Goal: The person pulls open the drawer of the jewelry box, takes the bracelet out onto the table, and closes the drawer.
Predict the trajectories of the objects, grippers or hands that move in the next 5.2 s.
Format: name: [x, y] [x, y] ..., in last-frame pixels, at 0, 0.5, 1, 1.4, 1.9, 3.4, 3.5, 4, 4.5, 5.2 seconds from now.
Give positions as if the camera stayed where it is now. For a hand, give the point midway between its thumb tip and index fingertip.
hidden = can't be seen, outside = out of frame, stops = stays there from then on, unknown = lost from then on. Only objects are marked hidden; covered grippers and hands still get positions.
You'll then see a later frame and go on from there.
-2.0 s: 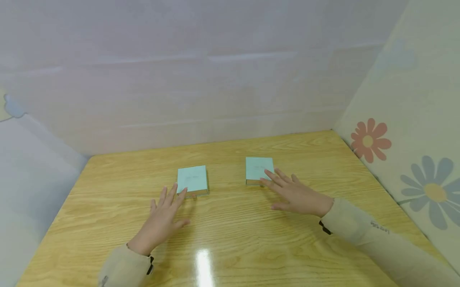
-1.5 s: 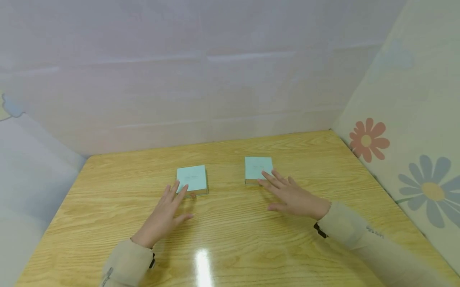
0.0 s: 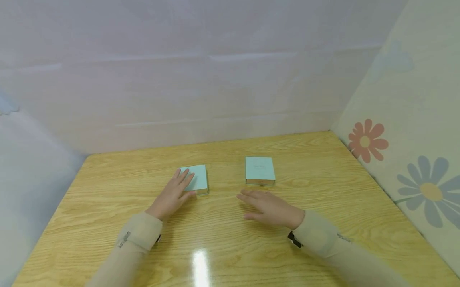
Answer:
right hand: [245, 207] [241, 208] [232, 206] [216, 201] [205, 200] [193, 198] [193, 198] [193, 199] stops

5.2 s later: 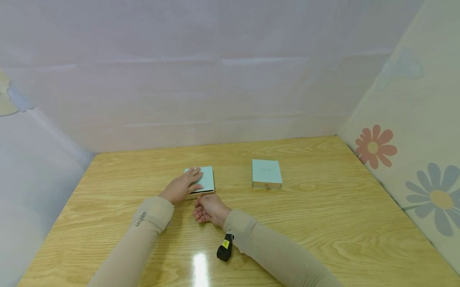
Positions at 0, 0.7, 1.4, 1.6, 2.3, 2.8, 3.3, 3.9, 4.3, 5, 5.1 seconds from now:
right hand: [199, 203] [199, 205] [199, 207] [199, 207] [199, 209] [199, 211] [199, 212] [199, 216] stops

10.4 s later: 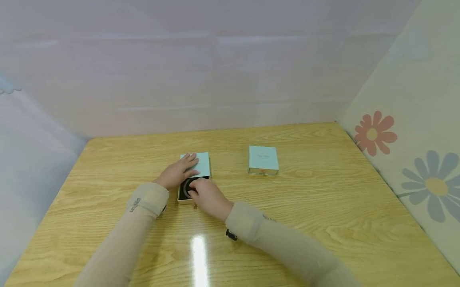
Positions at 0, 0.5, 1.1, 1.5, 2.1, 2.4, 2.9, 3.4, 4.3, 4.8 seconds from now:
pale pink bangle bracelet: [193, 187] [194, 185] [196, 183] [196, 183] [196, 183] [196, 184] [196, 185] [197, 184] [202, 184] [206, 182]
right hand: [192, 195] [191, 198] [189, 195] [188, 196] [190, 197] [192, 196] [196, 193] [199, 192] [209, 181] [217, 176]

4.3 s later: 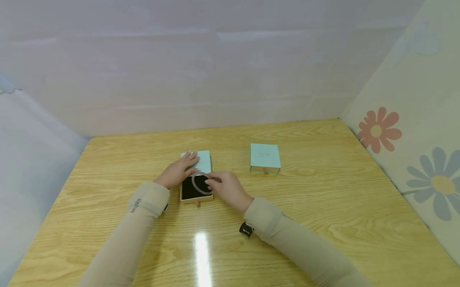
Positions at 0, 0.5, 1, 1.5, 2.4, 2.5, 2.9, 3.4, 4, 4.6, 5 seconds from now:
pale pink bangle bracelet: [203, 183] [207, 180] [213, 179] [220, 177] [227, 177] [228, 177] [229, 178] stops
right hand: [210, 180] [218, 174] [226, 172] [233, 171] [240, 171] [240, 171] [241, 172] [240, 173] [240, 179] [241, 182] [242, 184]

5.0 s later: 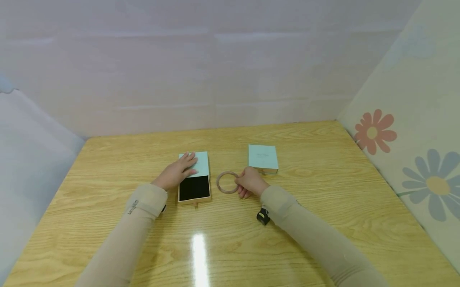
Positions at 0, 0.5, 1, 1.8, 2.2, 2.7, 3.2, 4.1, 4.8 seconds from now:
right hand: [240, 185] [240, 184] [227, 192] [214, 201] [211, 206] [204, 211] [198, 209] [194, 209] [195, 206]

